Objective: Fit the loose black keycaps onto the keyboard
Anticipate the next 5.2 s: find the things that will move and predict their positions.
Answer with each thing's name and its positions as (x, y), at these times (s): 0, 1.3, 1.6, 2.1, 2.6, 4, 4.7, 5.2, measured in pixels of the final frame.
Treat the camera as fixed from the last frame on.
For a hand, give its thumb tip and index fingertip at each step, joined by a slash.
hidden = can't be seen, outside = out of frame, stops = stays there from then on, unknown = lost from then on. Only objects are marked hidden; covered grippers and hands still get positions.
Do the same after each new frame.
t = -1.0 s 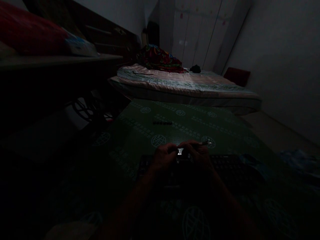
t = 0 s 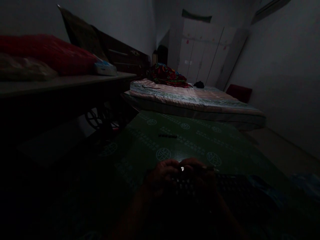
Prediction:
thin metal prying tool: (208, 169) (202, 174) hidden hidden hidden hidden (211, 158) (202, 159)
black keycap: (180, 167) (170, 171) (173, 167) (168, 163) (181, 138) (180, 138) stops
left hand: (178, 173)/(179, 166) (174, 175)/(179, 167) (171, 168)/(171, 163) (166, 164)/(166, 161) (160, 157)/(160, 158) (162, 160)/(162, 161) (178, 169)/(177, 168) (183, 174)/(184, 175)
right hand: (186, 168)/(181, 170) (177, 169)/(172, 168) (177, 169)/(171, 165) (172, 170)/(167, 167) (182, 140)/(181, 141) (180, 138)/(180, 139) (200, 161)/(202, 163) (193, 163)/(196, 168)

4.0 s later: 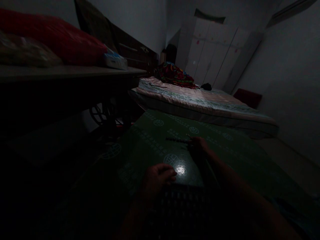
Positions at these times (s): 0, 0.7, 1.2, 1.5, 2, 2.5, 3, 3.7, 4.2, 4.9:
thin metal prying tool: hidden (234, 173) (223, 174) (222, 174) (222, 173) (222, 174) (221, 174) (219, 173) (217, 174) (217, 170)
left hand: (174, 170)/(173, 170) (194, 184)/(192, 181) (200, 191)/(201, 192) (201, 192)/(205, 191) (199, 192)/(204, 192) (200, 192)/(204, 195) (199, 193)/(204, 190) (200, 193)/(205, 193) (198, 192)/(201, 194) (200, 189)/(204, 190)
right hand: (189, 142)/(189, 143) (221, 176)/(221, 178) (212, 177)/(214, 182) (212, 177)/(214, 183) (212, 174)/(214, 181) (211, 175)/(212, 180) (210, 174)/(212, 182) (209, 174)/(212, 183) (208, 181)/(207, 183) (213, 174)/(210, 180)

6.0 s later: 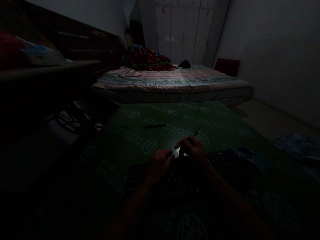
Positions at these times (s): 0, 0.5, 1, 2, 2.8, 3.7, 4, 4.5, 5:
thin metal prying tool: (188, 139) (179, 147) (176, 148) (168, 120) (168, 120) (175, 115) (203, 132) (207, 140) (200, 143)
black keycap: (173, 154) (167, 154) (164, 154) (166, 126) (166, 127) (168, 125) stops
left hand: (171, 157)/(175, 154) (166, 152)/(161, 151) (164, 154)/(160, 155) (149, 150)/(149, 152) (153, 152)/(152, 154) (153, 152)/(153, 154) (162, 156)/(162, 157) (184, 163)/(185, 165) (180, 163)/(182, 164)
right hand: (182, 139)/(180, 145) (169, 153)/(172, 152) (167, 159)/(164, 158) (170, 128)/(169, 127) (167, 126)/(169, 126) (171, 123)/(173, 121) (188, 134)/(188, 135) (189, 140)/(195, 152) (185, 139)/(190, 152)

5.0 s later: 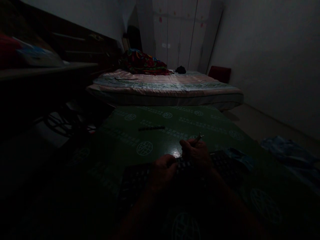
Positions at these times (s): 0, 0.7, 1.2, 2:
thin metal prying tool: (194, 143) (186, 144) (182, 146) (181, 147)
right hand: (179, 140)/(185, 153) (175, 147)/(179, 150) (174, 150)/(177, 152) (174, 152)/(177, 155)

